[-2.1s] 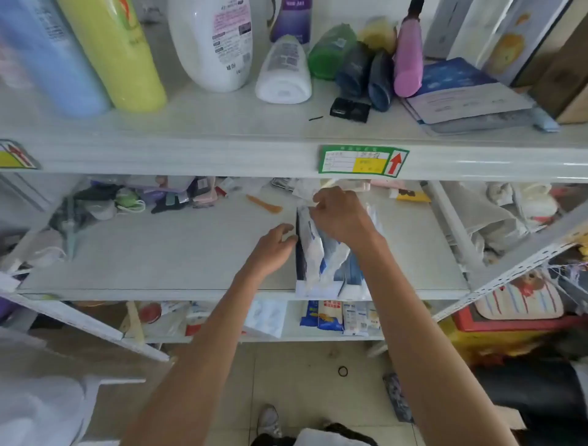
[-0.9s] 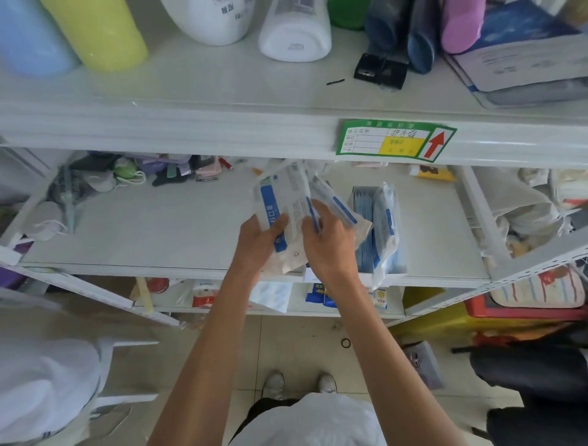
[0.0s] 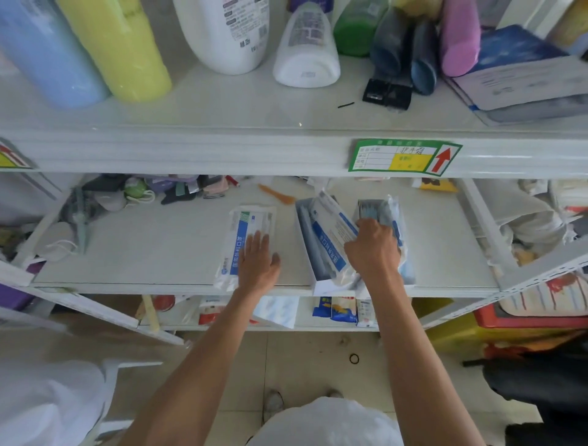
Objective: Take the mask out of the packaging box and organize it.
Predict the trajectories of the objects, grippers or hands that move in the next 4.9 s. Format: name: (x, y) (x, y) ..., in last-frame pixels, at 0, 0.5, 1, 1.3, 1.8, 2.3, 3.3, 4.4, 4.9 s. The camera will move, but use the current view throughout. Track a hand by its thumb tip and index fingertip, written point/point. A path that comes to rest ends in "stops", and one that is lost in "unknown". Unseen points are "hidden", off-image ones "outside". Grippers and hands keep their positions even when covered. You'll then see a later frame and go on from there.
white mask pack with blue stripe: (245, 246) (222, 243) stops
white mask pack with blue stripe: (334, 237) (350, 220) (267, 234) (273, 241) (266, 242) (259, 246) stops
white mask pack with blue stripe: (395, 225) (395, 225) (395, 225) (395, 225) (395, 225) (411, 246) (271, 232) (289, 237) (293, 244)
open mask box with blue-grey interior: (326, 250) (344, 254) (343, 247) (343, 247) (343, 247) (347, 248) (346, 243) stops
left hand: (277, 252)/(265, 232) (320, 236)/(319, 224) (259, 245)/(261, 239) (268, 250)/(253, 233) (262, 249)/(251, 226) (336, 245)/(320, 229) (276, 233)/(267, 236) (248, 250)/(245, 232) (356, 252)/(361, 238)
right hand: (351, 245)/(355, 230) (378, 217)/(376, 217) (280, 259)/(288, 244) (263, 275)/(277, 249) (273, 255)/(280, 231) (409, 244)/(419, 239) (279, 254)/(285, 237) (267, 253)/(277, 229) (400, 256)/(408, 239)

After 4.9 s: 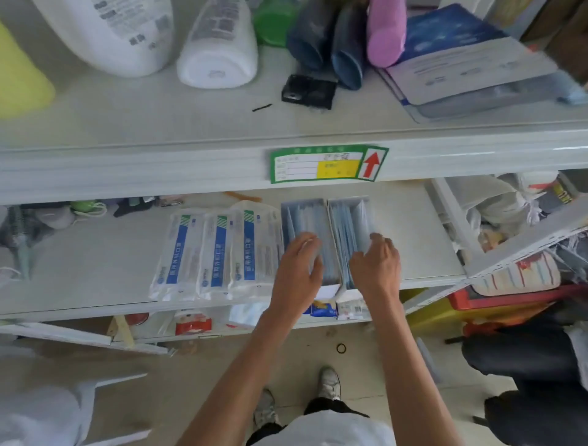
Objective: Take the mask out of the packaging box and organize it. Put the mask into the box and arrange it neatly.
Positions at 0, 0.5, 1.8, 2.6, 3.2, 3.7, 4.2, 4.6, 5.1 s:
thin bunch of wrapped blue masks: hidden hidden hidden hidden (366, 231) (366, 235) (338, 220) (307, 230) (296, 228)
left hand: (317, 255)/(321, 239) (352, 254)/(348, 244) (334, 259)/(341, 243) (348, 261)/(352, 247) (345, 261)/(349, 247) (350, 261)/(350, 243) (300, 243)/(303, 235) (306, 233)/(309, 242) (293, 226)/(310, 231)
right hand: (362, 255)/(370, 236) (369, 256)/(364, 248) (348, 264)/(354, 242) (364, 245)/(362, 226) (364, 249)/(360, 245) (378, 242)/(373, 257) (358, 229)/(351, 241) (302, 240)/(317, 257) (298, 230)/(292, 254)

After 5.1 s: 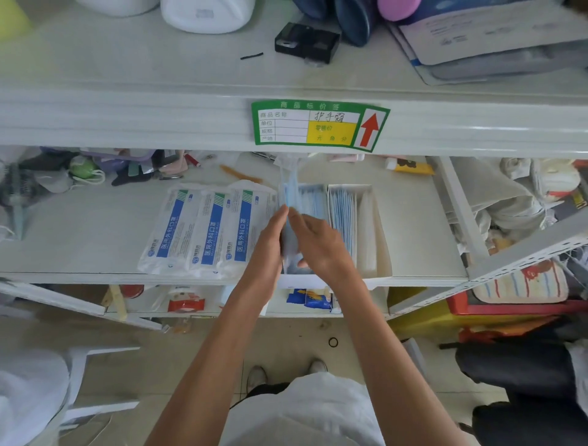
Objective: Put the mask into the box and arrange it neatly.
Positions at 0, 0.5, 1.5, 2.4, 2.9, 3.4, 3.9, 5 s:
thin bunch of wrapped blue masks: (291, 210) (296, 224) (295, 217) hidden hidden hidden hidden hidden
thick bunch of wrapped blue masks: hidden hidden hidden (350, 223) (357, 222) (353, 218) (366, 217) (365, 211)
left hand: (288, 207)/(306, 214) (293, 235)/(296, 218) (286, 224)/(291, 210) (339, 246)/(335, 237) (345, 227)/(341, 229) (349, 215)/(338, 225) (344, 228)/(350, 230) (346, 213)/(354, 210)
right hand: (293, 210)/(285, 236) (309, 218)/(310, 244) (291, 242)/(292, 247) (342, 240)/(356, 258) (369, 234)/(373, 247) (354, 230)/(346, 226) (360, 232)/(358, 221) (378, 205)/(359, 206)

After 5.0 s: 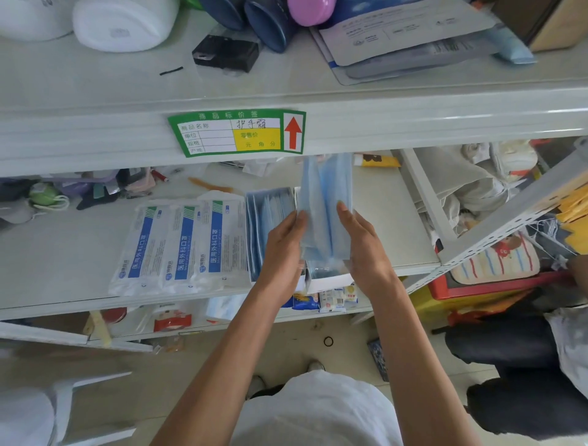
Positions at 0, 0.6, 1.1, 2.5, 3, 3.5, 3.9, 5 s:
thick bunch of wrapped blue masks: (326, 210) (299, 218) (275, 222) hidden hidden hidden hidden hidden
wrapped blue mask: hidden hidden hidden (319, 222) (323, 229) (338, 202) (372, 198) (264, 225)
wrapped white mask: hidden hidden hidden hidden hidden (304, 207) (285, 211) (297, 207)
left hand: (308, 213)/(317, 209) (270, 258)/(278, 247) (268, 239)/(281, 242) (310, 246)/(306, 228) (303, 250)/(301, 233) (313, 221)/(297, 221) (290, 227)/(274, 218) (260, 262)/(271, 253)
right hand: (337, 202)/(320, 205) (310, 226)/(305, 216) (271, 208)/(283, 225) (302, 228)/(309, 246) (325, 244)/(325, 241) (315, 217)/(323, 219) (367, 197)/(370, 200) (278, 239)/(276, 238)

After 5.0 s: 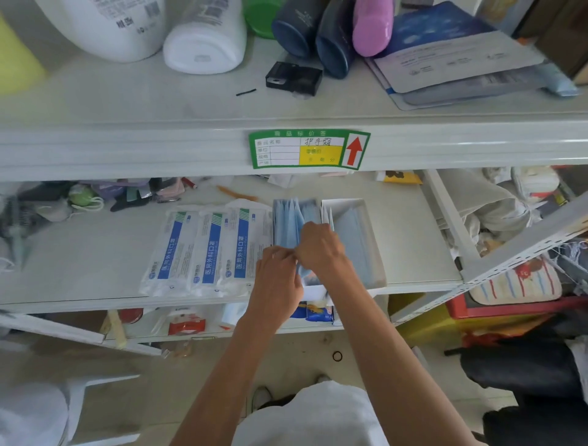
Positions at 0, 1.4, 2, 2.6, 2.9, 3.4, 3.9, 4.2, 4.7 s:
open white cardboard mask box: (354, 246) (354, 246) (354, 246) (354, 246) (354, 246) (354, 246) (354, 246) (354, 246) (365, 250)
wrapped white mask: (327, 219) hidden hidden hidden (366, 236) (354, 244) (351, 243) (341, 242) (334, 236)
wrapped pale blue mask: hidden (346, 236) (306, 228) hidden hidden hidden hidden hidden hidden
wrapped blue mask: hidden hidden (352, 232) (355, 242) (344, 231) (294, 222) (300, 222) (307, 237) hidden
left hand: (289, 270)/(299, 262) (337, 267)/(328, 244) (339, 273)/(328, 250) (334, 252)/(331, 258) (367, 256)/(343, 252) (289, 232)/(289, 244) (295, 237)/(293, 241) (304, 271)/(297, 261) (329, 273)/(334, 260)
right hand: (307, 248)/(305, 248) (358, 240)/(350, 252) (326, 252)/(333, 267) (377, 249)/(375, 248) (357, 236)/(355, 250) (366, 244)/(364, 244) (358, 250)/(357, 246) (354, 262)/(347, 257) (343, 254)/(344, 266)

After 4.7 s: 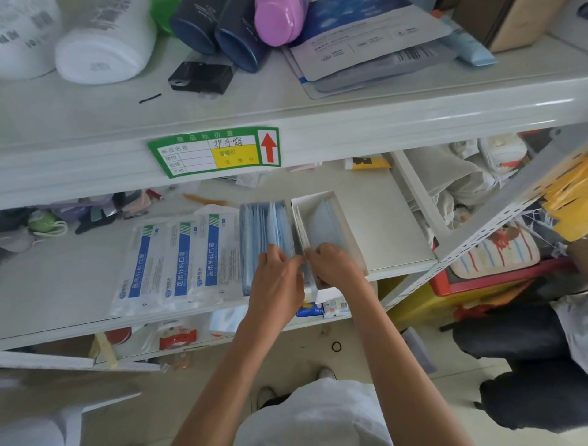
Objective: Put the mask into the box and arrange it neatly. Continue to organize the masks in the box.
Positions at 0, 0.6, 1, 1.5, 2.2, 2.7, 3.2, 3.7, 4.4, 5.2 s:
wrapped white mask: (301, 232) (314, 238) (298, 230) stops
wrapped blue mask with white ear loops: hidden hidden hidden (314, 231) (296, 230) (292, 232) (283, 234) (283, 238) (287, 240) (268, 224)
wrapped blue mask: hidden hidden hidden hidden hidden (323, 243) (323, 243) (323, 243) (333, 225) (267, 222)
left hand: (298, 270)/(302, 256) (304, 269)/(296, 256) (307, 259)/(296, 245) (301, 264)/(305, 260) (303, 241)/(290, 265) (283, 234)/(280, 253) (273, 239)/(267, 260) (273, 241)/(268, 261) (280, 246)/(275, 264) (264, 243)/(284, 255)
right hand: (312, 249)/(316, 260) (318, 255)/(323, 246) (289, 254)/(297, 256) (317, 258)/(327, 257) (292, 267)/(300, 227) (334, 234)/(334, 221) (337, 251)/(353, 232) (358, 233)/(361, 235) (363, 228)/(356, 236) (261, 232)/(258, 258)

